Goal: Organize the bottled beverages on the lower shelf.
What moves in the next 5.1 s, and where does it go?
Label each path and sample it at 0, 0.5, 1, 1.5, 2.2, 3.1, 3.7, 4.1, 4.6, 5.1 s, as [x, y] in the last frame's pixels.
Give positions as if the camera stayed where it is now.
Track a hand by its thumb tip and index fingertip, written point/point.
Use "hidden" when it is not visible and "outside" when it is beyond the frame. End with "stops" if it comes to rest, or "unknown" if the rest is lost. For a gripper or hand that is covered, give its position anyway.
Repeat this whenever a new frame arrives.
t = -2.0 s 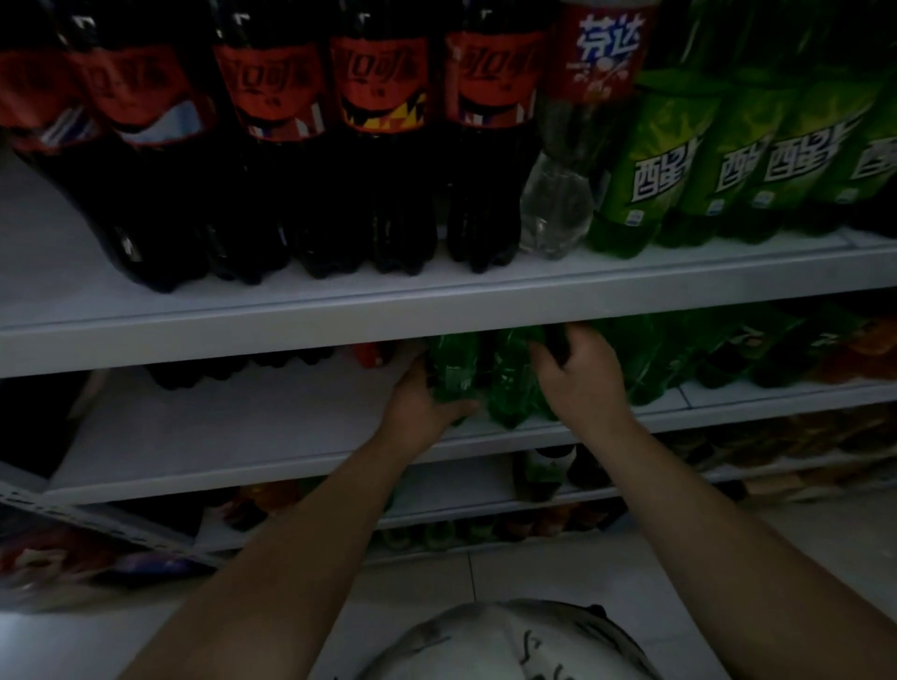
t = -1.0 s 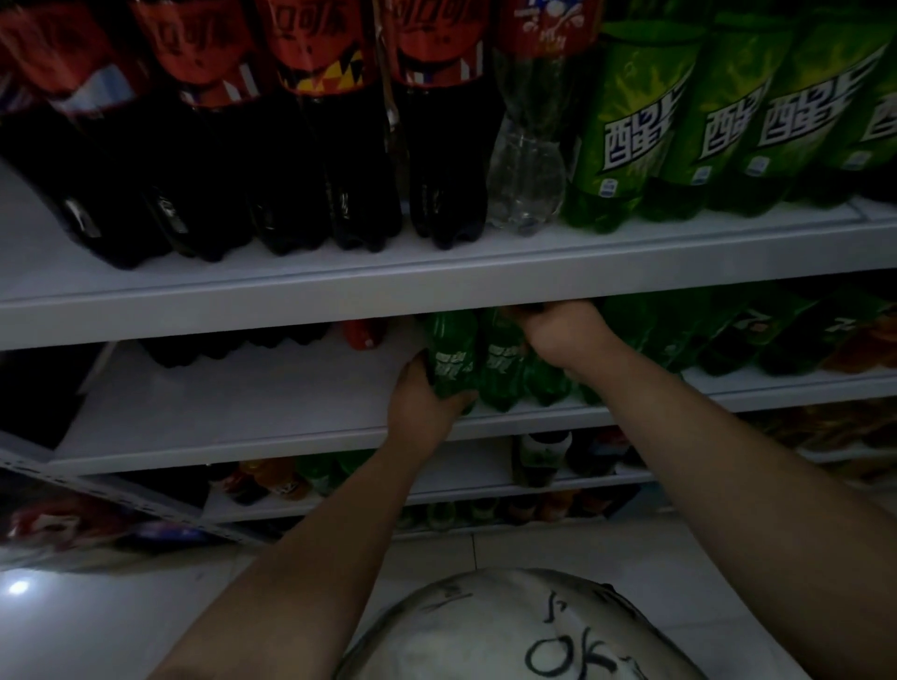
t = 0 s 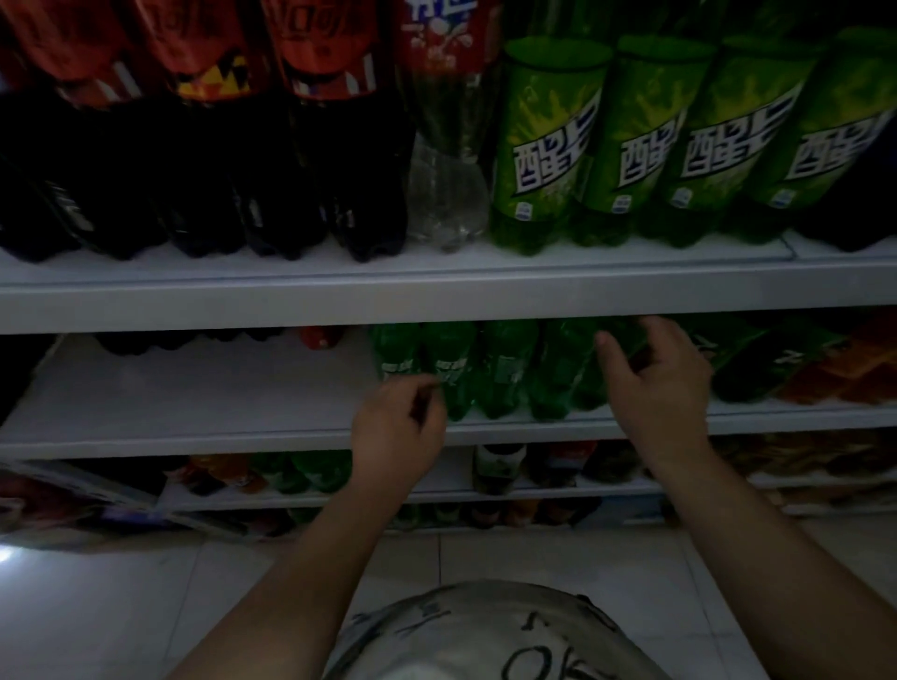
small green Sprite bottle: [503, 367] [512, 381] [510, 388] [516, 389] [512, 379] [499, 366] stops
small green Sprite bottle: [559, 367] [571, 376] [575, 373] [562, 369] [555, 367] [548, 370] [549, 367] [551, 371] [549, 369] [533, 388]
left hand: [434, 394]/[433, 381] [514, 333]/[502, 344] [547, 320]/[505, 298] [544, 324]/[511, 319] [521, 310]/[510, 313] [492, 361]/[498, 324] [453, 403]/[460, 380] [449, 419]/[452, 409] [446, 429]/[450, 417] [412, 410]/[386, 378]
right hand: [603, 332]/[618, 311] [572, 313]/[594, 335] [564, 310]/[586, 277] [556, 309]/[578, 274] [574, 316]/[578, 298] [545, 315]/[561, 286] [555, 314]/[570, 278] [560, 317]/[570, 300] [550, 314]/[565, 288] [496, 317]/[507, 307]

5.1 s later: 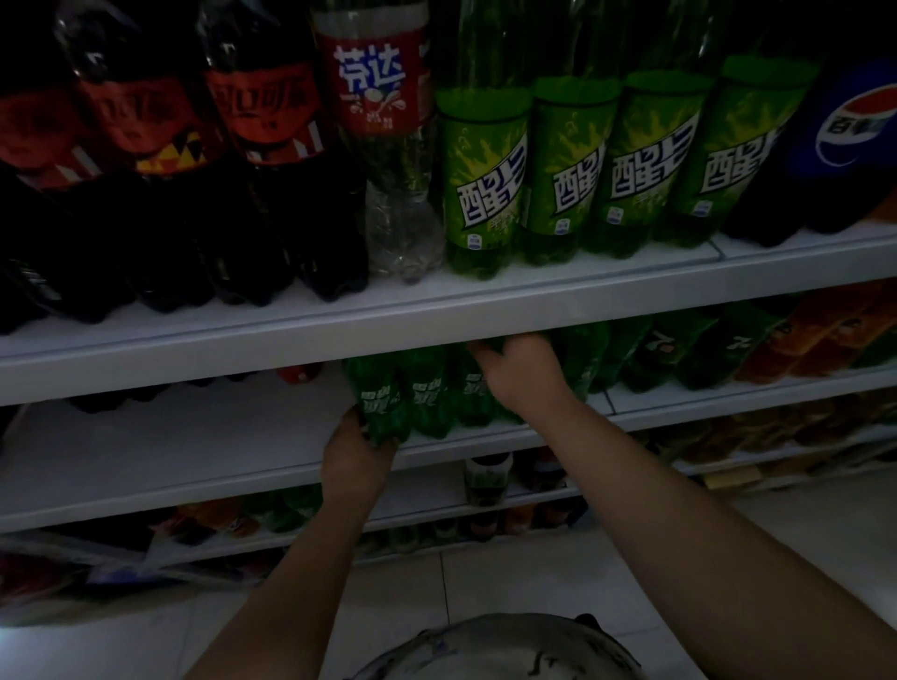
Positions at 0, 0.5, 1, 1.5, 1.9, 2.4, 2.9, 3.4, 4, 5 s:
small green Sprite bottle: [510, 398] [509, 398] [523, 372] stops
small green Sprite bottle: [573, 362] [573, 362] [573, 362] [644, 357] [660, 369] [621, 374] [606, 367] [600, 366] [599, 362] [592, 363]
small green Sprite bottle: [614, 353] [614, 353] [614, 353] [614, 353] [614, 353] [614, 353] [614, 353] [614, 353] [614, 353] [637, 363]
left hand: [397, 433]/[368, 405] [396, 432]/[370, 408] [390, 442]/[360, 420] [535, 431]/[533, 418] [571, 448]/[559, 427] [618, 434]/[579, 392] [592, 422]/[583, 407] [588, 419]/[579, 402] [583, 413]/[568, 397] [629, 418]/[605, 398]
right hand: [466, 337]/[476, 325] [477, 334]/[477, 330] [530, 357]/[528, 347] [578, 325]/[602, 335] [593, 336]/[610, 342] [584, 332]/[597, 327] [599, 326]/[604, 325] [584, 319]/[581, 303] [625, 318]/[628, 324] [648, 320]/[649, 322]

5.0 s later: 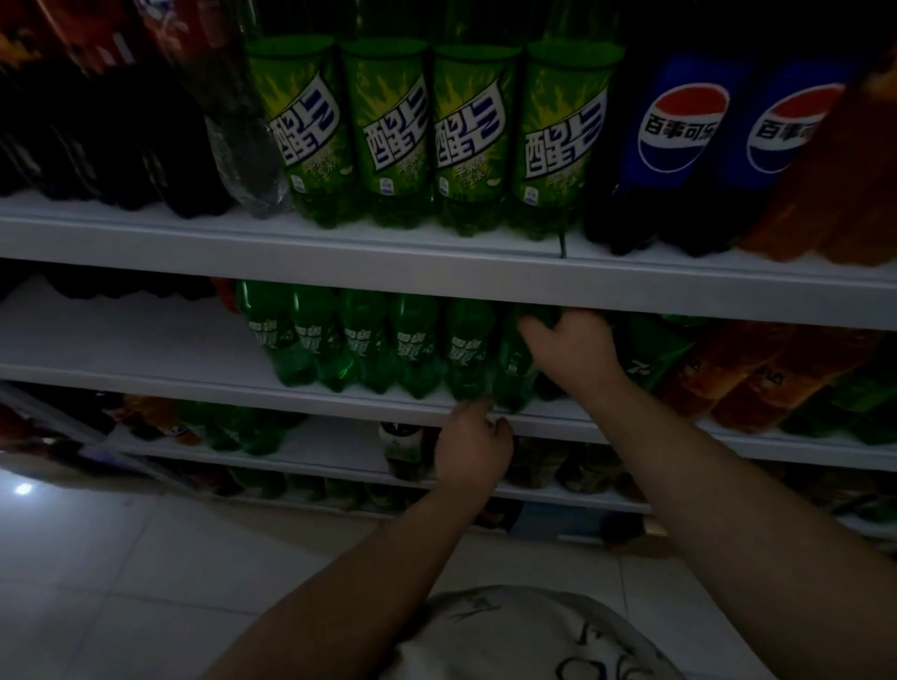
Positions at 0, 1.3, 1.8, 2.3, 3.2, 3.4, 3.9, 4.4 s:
green 7UP bottle: hidden [564, 357] [576, 359] [583, 366] stops
left hand: [498, 414]/[488, 391] [526, 418]/[528, 382] [594, 420]/[552, 349] [593, 436]/[562, 365] [618, 437]/[571, 361] [602, 434]/[561, 366] [610, 427]/[560, 360] [637, 485]/[595, 402]
right hand: [518, 314]/[528, 319] [568, 304]/[601, 272] [600, 321]/[625, 292] [578, 330]/[612, 303] [573, 337]/[618, 317] [583, 343]/[601, 319] [582, 333]/[616, 312] [578, 328]/[614, 304]

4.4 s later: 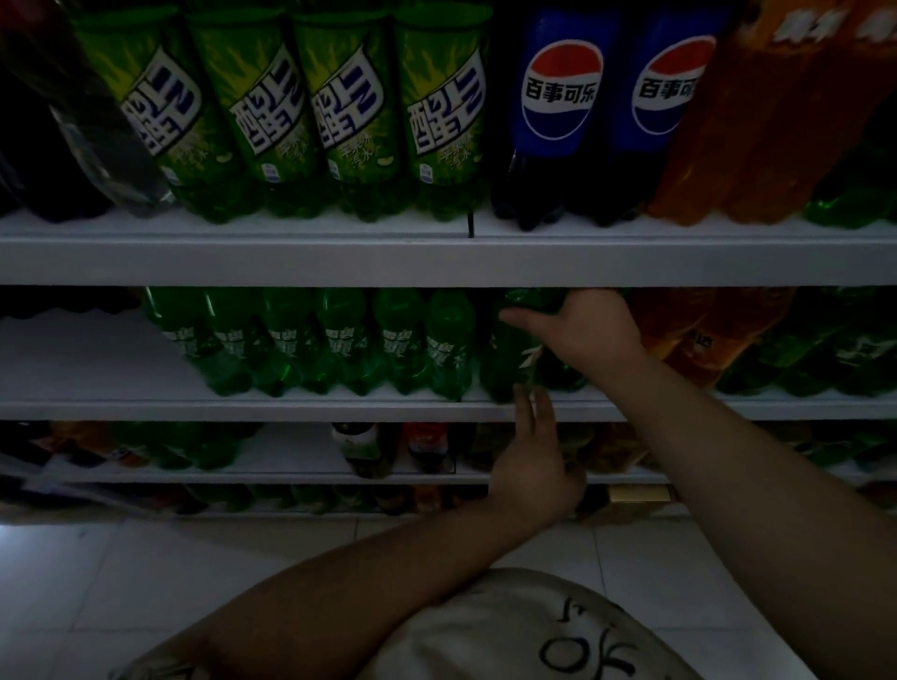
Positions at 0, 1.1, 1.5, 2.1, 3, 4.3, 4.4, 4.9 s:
green 7UP bottle: [562, 372] [579, 338] [586, 339] [580, 340] stops
orange Mirinda bottle: [664, 322] [664, 322] [664, 322] [664, 322] [672, 337] [650, 340] stops
left hand: [578, 459]/[534, 381] [560, 400]/[545, 357] [572, 350]/[565, 340] [577, 359]/[554, 347] [710, 378]/[697, 329] [772, 403]/[737, 334] [770, 397]/[729, 329] [738, 402]/[718, 337]
right hand: [504, 307]/[542, 280] [579, 370]/[599, 335] [570, 373]/[599, 326] [598, 398]/[612, 351] [677, 394]/[697, 343] [748, 397]/[747, 325] [761, 399]/[755, 328] [767, 392]/[753, 325]

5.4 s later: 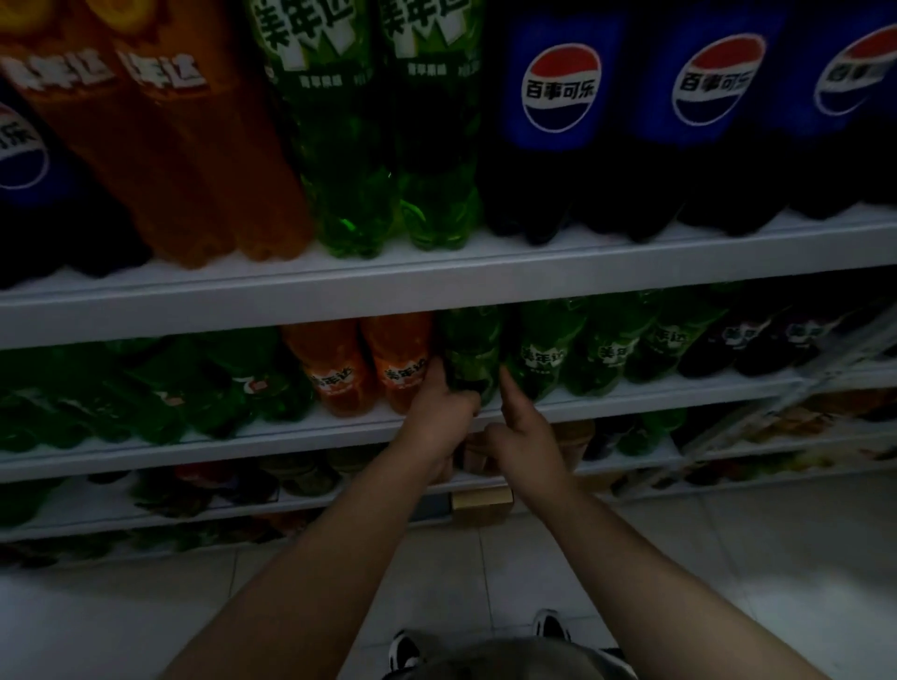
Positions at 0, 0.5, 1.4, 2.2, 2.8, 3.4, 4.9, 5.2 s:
left hand: [475, 404]/[465, 347] [482, 402]/[460, 342] [493, 403]/[476, 340] [577, 408]/[575, 398] [504, 454]/[502, 448] [573, 449]/[569, 444] [639, 469]/[603, 443] [618, 457]/[590, 436]
right hand: [485, 426]/[497, 362] [497, 421]/[504, 354] [491, 396]/[490, 339] [707, 292]/[755, 260] [714, 290]/[731, 268] [775, 389]/[769, 368] [668, 457]/[676, 430] [645, 453]/[658, 422]

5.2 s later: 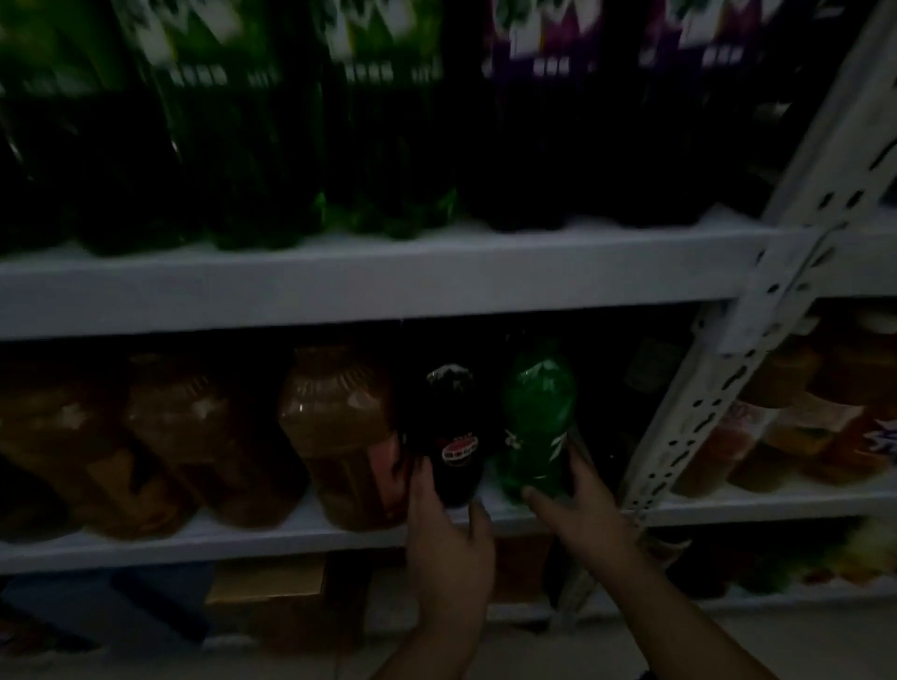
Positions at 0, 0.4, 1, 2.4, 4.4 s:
small green 7UP bottle: [537, 423] [524, 426] [528, 428] [511, 448] [511, 448]
large juice bottle with pink label: [345, 442] [345, 442] [345, 442] [331, 437] [298, 440]
left hand: [476, 495]/[423, 450] [478, 505]/[426, 464] [503, 550]/[439, 475] [342, 512]/[286, 464] [151, 368]/[157, 329]
right hand: [515, 481]/[544, 420] [490, 488]/[553, 440] [495, 488]/[541, 440] [338, 491]/[364, 433] [163, 556]/[209, 480]

